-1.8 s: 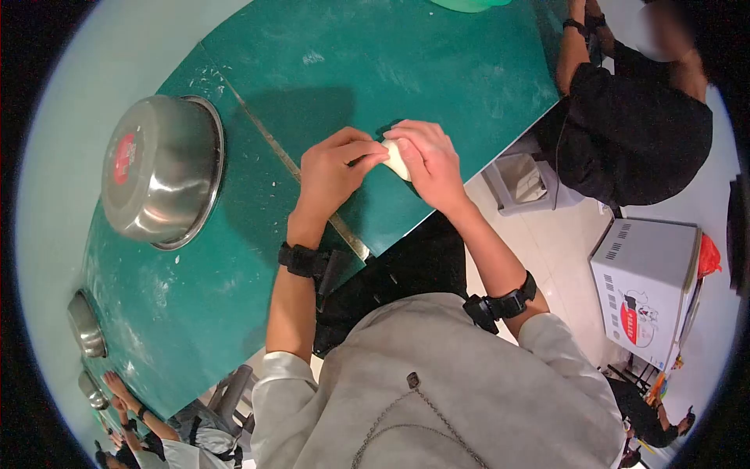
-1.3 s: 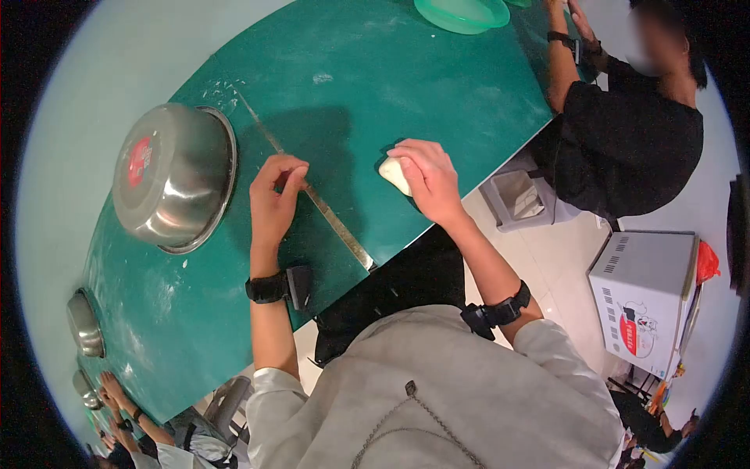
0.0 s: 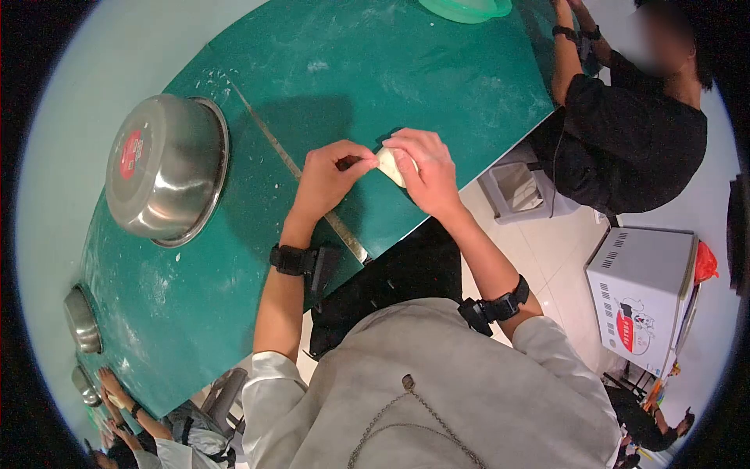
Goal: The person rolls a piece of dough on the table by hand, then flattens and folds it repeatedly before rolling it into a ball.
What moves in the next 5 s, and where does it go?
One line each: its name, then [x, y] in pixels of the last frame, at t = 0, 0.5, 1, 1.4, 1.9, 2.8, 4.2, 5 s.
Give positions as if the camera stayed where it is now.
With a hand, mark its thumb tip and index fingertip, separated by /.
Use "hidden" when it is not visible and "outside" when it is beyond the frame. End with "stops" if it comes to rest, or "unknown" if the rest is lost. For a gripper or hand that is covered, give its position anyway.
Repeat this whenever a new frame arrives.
left hand: [373, 164]/[369, 157] [369, 158]/[374, 153] [365, 169]/[377, 155] [379, 169]/[378, 159] [358, 162]/[357, 156] [380, 171]/[382, 155] [325, 160]/[336, 159] [262, 185]/[259, 179]

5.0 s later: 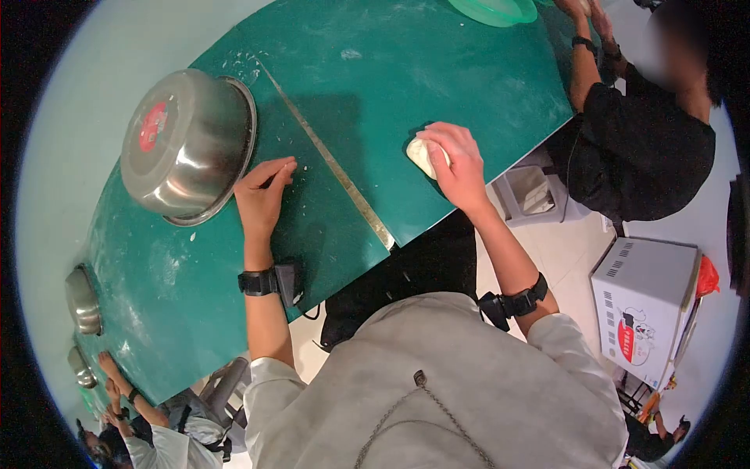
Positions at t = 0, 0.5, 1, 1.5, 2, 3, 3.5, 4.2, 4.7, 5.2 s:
small piece of white dough: [427, 156] [426, 156] [427, 158] [426, 158] [426, 157] [425, 160] [413, 141] [399, 117] [417, 148] [451, 177]
left hand: [292, 166]/[289, 159] [289, 167]/[288, 159] [282, 188]/[298, 177] [284, 192]/[304, 175] [288, 178]/[292, 169] [283, 173]/[280, 167] [278, 171]/[275, 167] [280, 172]/[274, 167] [275, 169]/[271, 166] [271, 168]/[266, 164]
right hand: [430, 145]/[424, 135] [431, 145]/[423, 135] [431, 147]/[425, 136] [431, 146]/[425, 136] [431, 147]/[424, 137] [426, 157]/[422, 138] [370, 110]/[390, 66] [382, 72]/[383, 66] [401, 153]/[409, 131] [440, 195]/[444, 145]

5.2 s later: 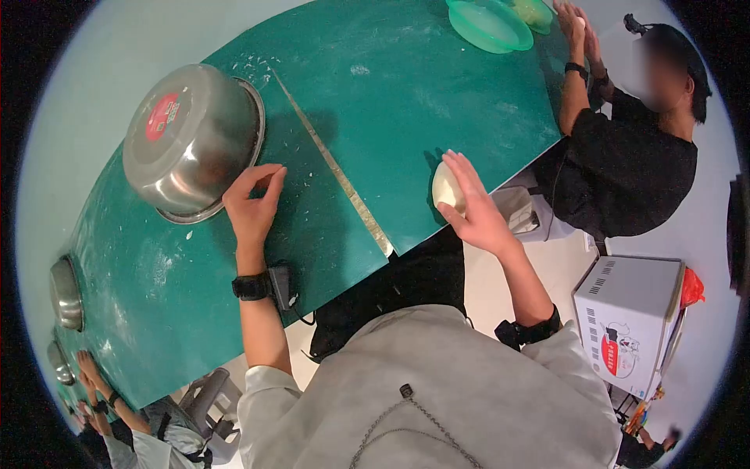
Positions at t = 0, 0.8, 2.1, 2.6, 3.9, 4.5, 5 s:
small piece of white dough: [449, 190] [434, 161] [422, 137] [434, 189] [435, 193] [444, 160] [459, 182]
right hand: [438, 206]/[444, 160] [420, 130]/[414, 102] [401, 92]/[416, 72] [430, 206]/[434, 166] [430, 201]/[437, 180] [429, 154]/[431, 143] [453, 178]/[451, 156]

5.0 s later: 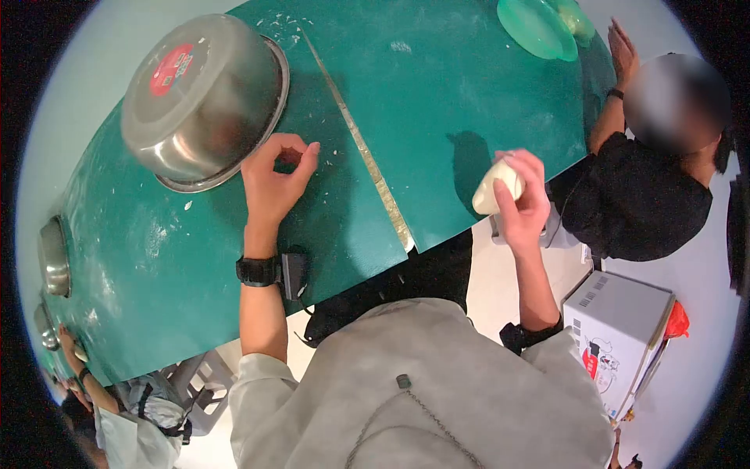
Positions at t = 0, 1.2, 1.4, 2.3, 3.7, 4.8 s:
small piece of white dough: [497, 188] [481, 191] [481, 189] [468, 163] [476, 165] [465, 151]
left hand: [312, 146]/[300, 150] [308, 145]/[305, 138] [312, 146]/[306, 141] [313, 144]/[305, 140] [313, 143]/[308, 139] [298, 139]/[293, 137]
right hand: [492, 183]/[495, 160] [501, 193]/[495, 170] [504, 161]/[514, 132] [463, 163]/[483, 131] [487, 152]/[480, 139] [474, 148]/[476, 131]

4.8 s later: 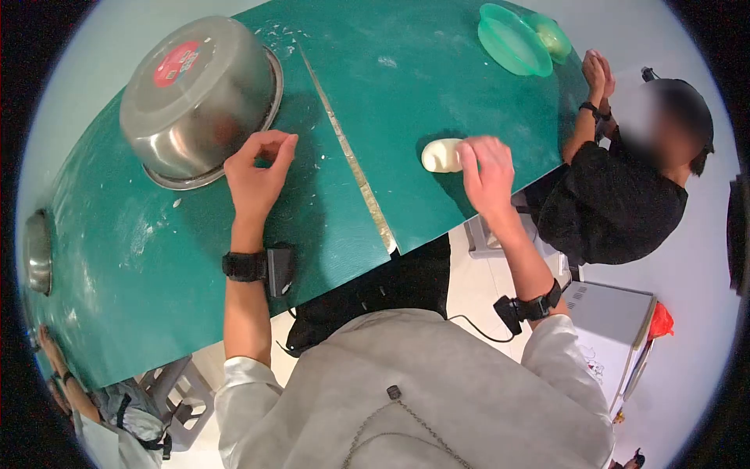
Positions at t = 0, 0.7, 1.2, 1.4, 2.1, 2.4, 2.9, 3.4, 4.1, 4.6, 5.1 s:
small piece of white dough: [445, 156] [420, 119] [439, 162] [429, 157] [407, 111] [428, 125] [447, 156] [437, 126] [450, 176] [431, 150] [432, 163]
left hand: [291, 140]/[286, 138] [292, 138]/[287, 135] [288, 136]/[283, 136] [289, 135]/[284, 136] [277, 137]/[273, 138] [268, 140]/[264, 141] [273, 140]/[268, 141] [294, 146]/[290, 145] [288, 144]/[284, 146] [292, 142]/[287, 143] [284, 141]/[279, 143]
right hand: [453, 154]/[455, 139] [402, 62]/[414, 48] [431, 193]/[449, 148] [420, 183]/[440, 137] [398, 88]/[405, 64] [423, 136]/[417, 110] [434, 126]/[442, 132] [416, 86]/[426, 96] [457, 159]/[444, 151] [402, 105]/[414, 122] [427, 153]/[426, 135]

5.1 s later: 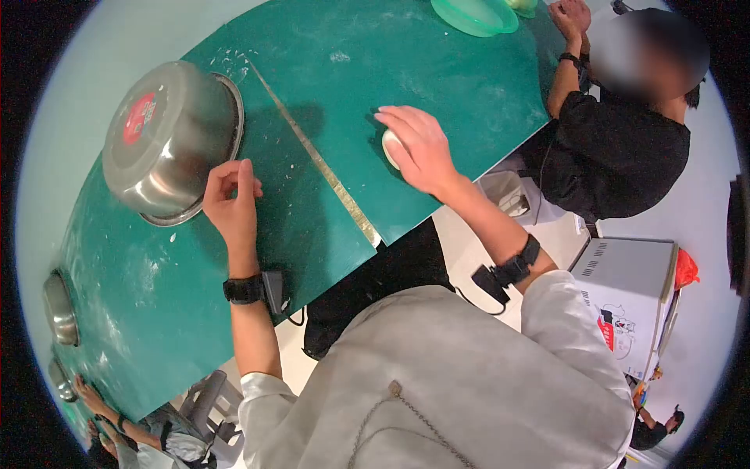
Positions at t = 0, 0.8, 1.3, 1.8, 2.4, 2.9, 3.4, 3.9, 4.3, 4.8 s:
small piece of white dough: [395, 149] [393, 132] [404, 165] [382, 135] [403, 150] [422, 165] [401, 145] [402, 156] [407, 168] [383, 127]
right hand: [389, 139]/[385, 122] [367, 86]/[378, 95] [402, 171]/[397, 146] [351, 99]/[362, 69] [354, 118]/[354, 93] [425, 149]/[419, 140] [371, 100]/[387, 109] [392, 161]/[393, 117] [403, 213]/[413, 148] [361, 115]/[380, 75]

